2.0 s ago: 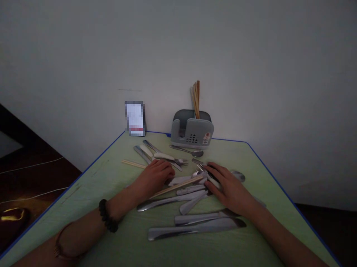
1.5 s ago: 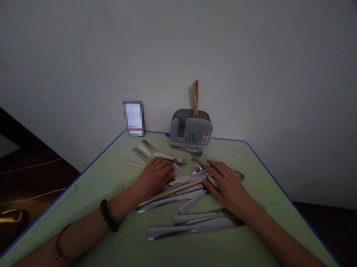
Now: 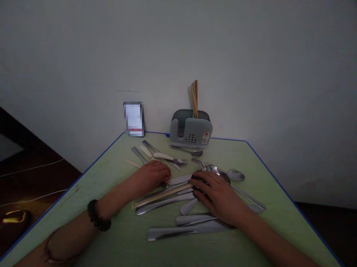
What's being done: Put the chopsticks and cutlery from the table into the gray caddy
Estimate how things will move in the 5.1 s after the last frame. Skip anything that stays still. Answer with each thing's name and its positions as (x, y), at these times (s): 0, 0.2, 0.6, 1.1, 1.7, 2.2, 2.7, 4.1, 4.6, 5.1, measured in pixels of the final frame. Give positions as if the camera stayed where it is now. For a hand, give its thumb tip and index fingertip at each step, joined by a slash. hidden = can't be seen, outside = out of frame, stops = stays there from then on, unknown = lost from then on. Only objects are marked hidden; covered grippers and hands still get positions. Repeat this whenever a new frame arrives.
wrapped pair of pale chopsticks: (142, 167) (142, 167) (152, 171) (153, 172) (204, 164) (200, 169) (193, 163) (182, 120) (204, 128) (207, 141)
left hand: (168, 180)/(168, 181) (170, 177)/(170, 178) (178, 175)/(179, 178) (180, 176)/(181, 176) (176, 174)/(181, 170) (177, 176)/(181, 172) (172, 164)/(172, 163) (170, 99)/(166, 102) (195, 109)/(195, 111) (192, 117)/(193, 125)
right hand: (196, 191)/(189, 183) (196, 190)/(189, 182) (193, 192)/(183, 187) (198, 187)/(186, 180) (228, 163)/(228, 159) (224, 161)/(225, 162) (223, 163)/(221, 168) (197, 148)/(196, 153) (200, 129)/(206, 137) (199, 136)/(207, 146)

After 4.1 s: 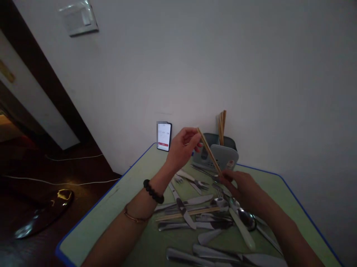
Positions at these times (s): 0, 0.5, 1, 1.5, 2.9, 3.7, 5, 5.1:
wrapped pair of pale chopsticks: (210, 154) (231, 169) (234, 184) (248, 157) (238, 157) (235, 155) (226, 157) (226, 158)
left hand: (203, 137)/(198, 137) (224, 147)/(223, 148) (220, 154)/(220, 161) (222, 170)/(221, 172) (207, 178)/(209, 180) (203, 174)/(203, 178) (196, 171)/(197, 175) (196, 172)/(196, 175)
right hand: (221, 180)/(220, 184) (227, 165)/(233, 174) (226, 172)/(233, 184) (254, 147)/(253, 152) (252, 146)/(255, 150) (253, 144)/(256, 147) (243, 147)/(241, 152) (242, 147)/(241, 153)

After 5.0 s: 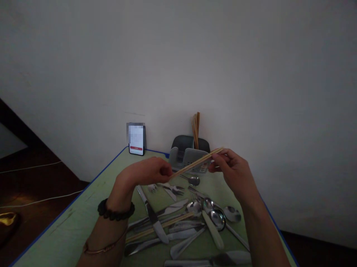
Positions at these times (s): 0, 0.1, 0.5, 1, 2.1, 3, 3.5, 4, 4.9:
wrapped pair of pale chopsticks: (197, 162) (197, 163) (210, 156) (228, 142) (196, 133) (196, 133) hidden hidden hidden
wrapped pair of pale chopsticks: (163, 225) (163, 225) (163, 225) (163, 225) (163, 225) (163, 225) (161, 227) (172, 216) (197, 190)
left hand: (167, 179)/(168, 182) (167, 180)/(168, 182) (177, 170)/(175, 170) (185, 160)/(190, 146) (184, 164)/(189, 147) (173, 207)/(174, 202) (161, 225)/(160, 220) (167, 221)/(161, 219) (177, 195)/(171, 202)
right hand: (211, 152)/(211, 156) (211, 153)/(211, 157) (228, 146)/(227, 150) (240, 135)/(240, 135) (208, 153)/(206, 155) (203, 217)/(194, 193) (200, 208)/(195, 196) (196, 206)/(194, 195) (218, 170)/(219, 174)

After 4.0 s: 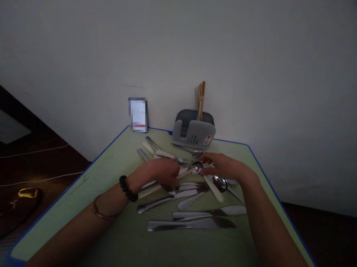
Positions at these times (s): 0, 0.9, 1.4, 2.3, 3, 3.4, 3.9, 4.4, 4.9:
wrapped pair of pale chopsticks: (180, 177) (205, 149) (188, 168) (184, 157) (187, 148) (209, 137) (216, 143) (208, 159) (213, 161)
steel table knife: (166, 186) (166, 186) (166, 186) (158, 171) (162, 167) stops
left hand: (174, 183)/(169, 182) (183, 161)/(178, 168) (166, 153)/(164, 157) (144, 153)/(137, 161) (177, 141)/(178, 139) (202, 127)/(201, 129) (211, 139)/(203, 141) (200, 139)/(200, 145) (201, 139)/(200, 142)
right hand: (201, 171)/(199, 163) (225, 135)/(225, 140) (204, 166)/(205, 170) (199, 166)/(200, 169) (205, 162)/(209, 167) (214, 163)/(216, 166) (209, 164)/(210, 168) (206, 159)/(208, 167) (199, 160)/(205, 165)

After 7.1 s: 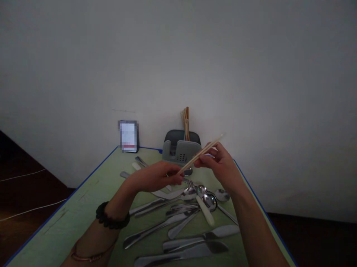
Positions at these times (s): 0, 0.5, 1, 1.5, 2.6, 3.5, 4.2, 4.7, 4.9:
wrapped pair of pale chopsticks: (200, 155) (207, 149) (200, 120) (187, 128) (187, 129) hidden hidden hidden hidden
white-handled fork: (202, 206) (202, 206) (202, 206) (202, 206) (196, 195) (200, 189) (189, 201) (197, 184) (208, 181)
steel table knife: (202, 237) (202, 237) (202, 237) (202, 237) (202, 237) (194, 232) (192, 232) (194, 228) (197, 223)
long steel utensil: (157, 228) (157, 228) (157, 228) (157, 228) (158, 229) (157, 227) (156, 227) (164, 225) (166, 222)
long steel soup spoon: (220, 208) (220, 208) (220, 208) (220, 208) (228, 211) (214, 218) hidden hidden hidden
left hand: (184, 178)/(182, 184) (180, 166)/(174, 175) (171, 157)/(173, 140) (169, 157)/(172, 140) (172, 200)/(172, 179) (160, 186)/(162, 174) (159, 186)/(159, 173) (172, 237)/(183, 210) (175, 225)/(183, 207)
right hand: (199, 154)/(203, 150) (223, 138)/(221, 140) (202, 115)/(203, 118) (189, 131)/(190, 133) (193, 197)/(193, 182) (202, 193)/(199, 186) (191, 206)/(186, 196) (202, 190)/(197, 184) (210, 187)/(208, 188)

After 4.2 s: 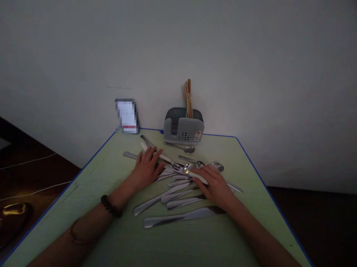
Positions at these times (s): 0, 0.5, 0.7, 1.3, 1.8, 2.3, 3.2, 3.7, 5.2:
white-handled fork: (192, 174) (200, 160) (211, 157) (202, 167) (206, 167) (206, 164) (189, 132) (182, 125) (165, 112)
steel table knife: (195, 199) (197, 195) (199, 191) (202, 190) (201, 190) (201, 191) (205, 190) stops
long steel utensil: (162, 196) (169, 194) (170, 191) (171, 174) (171, 174) (173, 177) (160, 183) stops
left hand: (163, 163)/(163, 151) (177, 203)/(186, 182) (179, 194)/(186, 180) (174, 182)/(180, 168) (176, 185)/(182, 168) (173, 180)/(182, 175) (172, 135)/(171, 140) (170, 137)/(169, 146) (165, 137)/(165, 125)
right hand: (194, 178)/(189, 171) (205, 165)/(200, 160) (213, 162)/(211, 163) (201, 173)/(204, 173) (202, 172)/(207, 174) (206, 168)/(203, 162) (192, 132)/(197, 133) (191, 118)/(191, 120) (166, 112)/(164, 108)

